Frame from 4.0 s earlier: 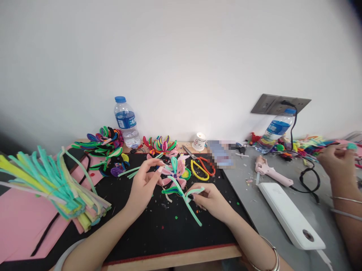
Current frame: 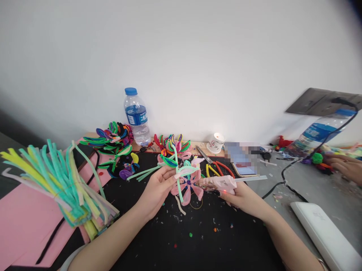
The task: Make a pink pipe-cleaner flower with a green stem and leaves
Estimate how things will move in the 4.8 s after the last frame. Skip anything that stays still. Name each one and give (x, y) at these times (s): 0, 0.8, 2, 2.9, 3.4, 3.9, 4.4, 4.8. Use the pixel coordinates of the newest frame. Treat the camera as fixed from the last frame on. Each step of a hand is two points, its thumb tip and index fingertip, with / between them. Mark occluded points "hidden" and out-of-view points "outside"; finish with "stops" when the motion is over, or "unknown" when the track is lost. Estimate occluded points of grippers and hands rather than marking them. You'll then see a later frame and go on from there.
green pipe-cleaner stem with leaves: (178, 174) (178, 174) (181, 176) (223, 188) (220, 195) (223, 193) (230, 202) (216, 214)
pink pipe-cleaner flower head: (188, 183) (188, 183) (188, 183) (188, 183) (189, 183) (194, 190) (188, 171) (185, 178)
pink hot glue gun: (222, 184) (241, 178) (281, 173) (290, 178) stops
left hand: (181, 175)/(181, 168) (180, 175)/(181, 169) (183, 180)/(183, 174) (178, 178)/(180, 177) (187, 189)/(181, 184) (188, 188)/(187, 184) (185, 170)/(182, 165) (186, 176)/(184, 175)
right hand: (220, 193)/(213, 189) (235, 185)/(232, 188) (279, 173)/(278, 171) (226, 170)/(225, 172) (224, 177)/(222, 179) (227, 175)/(222, 174) (222, 187)/(218, 184) (204, 202)/(204, 202)

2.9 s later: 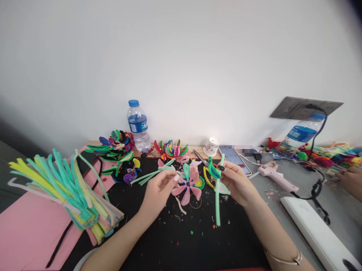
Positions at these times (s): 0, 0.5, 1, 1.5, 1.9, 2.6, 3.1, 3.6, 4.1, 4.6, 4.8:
green pipe-cleaner stem with leaves: (218, 184) (215, 191) (218, 190) (224, 197) (213, 209) (213, 207) stops
pink pipe-cleaner flower head: (188, 184) (187, 183) (192, 189) (185, 172) (183, 178) (185, 181) (187, 182) (188, 183) stops
left hand: (178, 178)/(179, 177) (186, 189)/(180, 185) (187, 188)/(186, 184) (183, 171)/(181, 167) (185, 176)/(184, 176) (187, 180)/(185, 180) (189, 182)/(186, 181) (191, 183)/(188, 181) stops
right hand: (220, 169)/(219, 170) (218, 175)/(217, 177) (220, 174)/(217, 173) (217, 184)/(214, 182) (202, 199)/(202, 200) (201, 197)/(207, 200) (202, 197)/(207, 198) (202, 198)/(205, 199) (202, 198)/(206, 199) (201, 198)/(198, 199) (202, 198)/(197, 199)

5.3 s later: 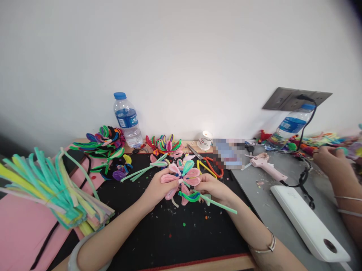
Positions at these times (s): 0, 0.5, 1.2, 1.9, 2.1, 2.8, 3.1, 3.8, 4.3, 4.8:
green pipe-cleaner stem with leaves: (204, 198) (202, 198) (201, 200) (197, 200) (197, 198) (197, 201) (196, 204) (195, 198) (195, 198) (193, 187)
pink pipe-cleaner flower head: (181, 178) (181, 179) (180, 179) (177, 177) (177, 177) (178, 177) (178, 178) (175, 174) (174, 173) (172, 170)
left hand: (182, 179)/(182, 176) (182, 180)/(180, 178) (181, 179)/(179, 179) (178, 178)/(176, 178) (179, 177)/(175, 177) (181, 178)/(179, 176) (181, 179)/(179, 175) (178, 174)/(174, 174) (177, 173)/(175, 173) (172, 170)/(169, 172)
right hand: (194, 190)/(195, 192) (194, 190)/(194, 192) (194, 193)/(189, 195) (191, 189)/(187, 188) (190, 189)/(186, 186) (191, 184)/(190, 187) (190, 186)/(190, 189) (194, 180)/(193, 182) (197, 173)/(196, 181) (200, 171)/(197, 173)

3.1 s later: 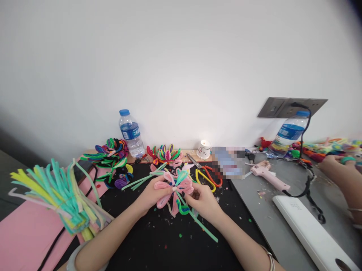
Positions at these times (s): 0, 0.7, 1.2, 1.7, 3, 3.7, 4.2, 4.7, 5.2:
green pipe-cleaner stem with leaves: (191, 214) (190, 207) (189, 208) (188, 197) (188, 196) (189, 199) (189, 212) (192, 217) (194, 216)
pink pipe-cleaner flower head: (174, 187) (171, 183) (170, 182) (168, 179) (168, 178) (170, 180) (175, 185) (176, 189) (176, 190)
left hand: (176, 187)/(176, 184) (174, 183)/(171, 183) (172, 182)/(171, 182) (169, 179)/(166, 181) (169, 177)/(168, 178) (173, 183)/(171, 181) (176, 189)/(175, 182) (178, 193)/(176, 187) (179, 194)/(179, 187)
right hand: (186, 196)/(186, 199) (190, 189)/(189, 191) (192, 182)/(191, 191) (195, 180)/(193, 182) (190, 199)/(187, 178) (191, 192)/(188, 182) (184, 196)/(185, 200) (186, 198)/(187, 203) (184, 197)/(189, 205)

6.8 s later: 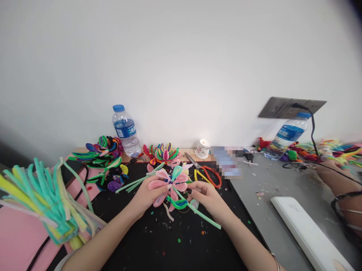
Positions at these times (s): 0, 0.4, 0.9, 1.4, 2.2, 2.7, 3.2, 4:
green pipe-cleaner stem with leaves: (190, 206) (190, 206) (189, 206) (188, 208) (89, 160) (90, 161) stops
pink pipe-cleaner flower head: (170, 184) (169, 183) (170, 184) (170, 184) (73, 140) (78, 147) (82, 151) (82, 151)
left hand: (170, 185)/(168, 188) (171, 184)/(167, 187) (171, 185)/(167, 185) (170, 185)/(168, 187) (69, 154)/(79, 153) unknown
right hand: (189, 190)/(187, 190) (193, 183)/(192, 188) (193, 183)/(192, 189) (192, 185)/(191, 191) (194, 181)/(192, 190) (194, 179)/(193, 190) (195, 178)/(194, 189) (203, 177)/(200, 186)

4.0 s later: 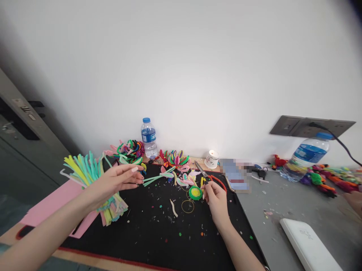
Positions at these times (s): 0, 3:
left hand: (138, 168)/(143, 169) (132, 198)/(137, 204)
right hand: (206, 182)/(203, 191) (137, 206)/(138, 205)

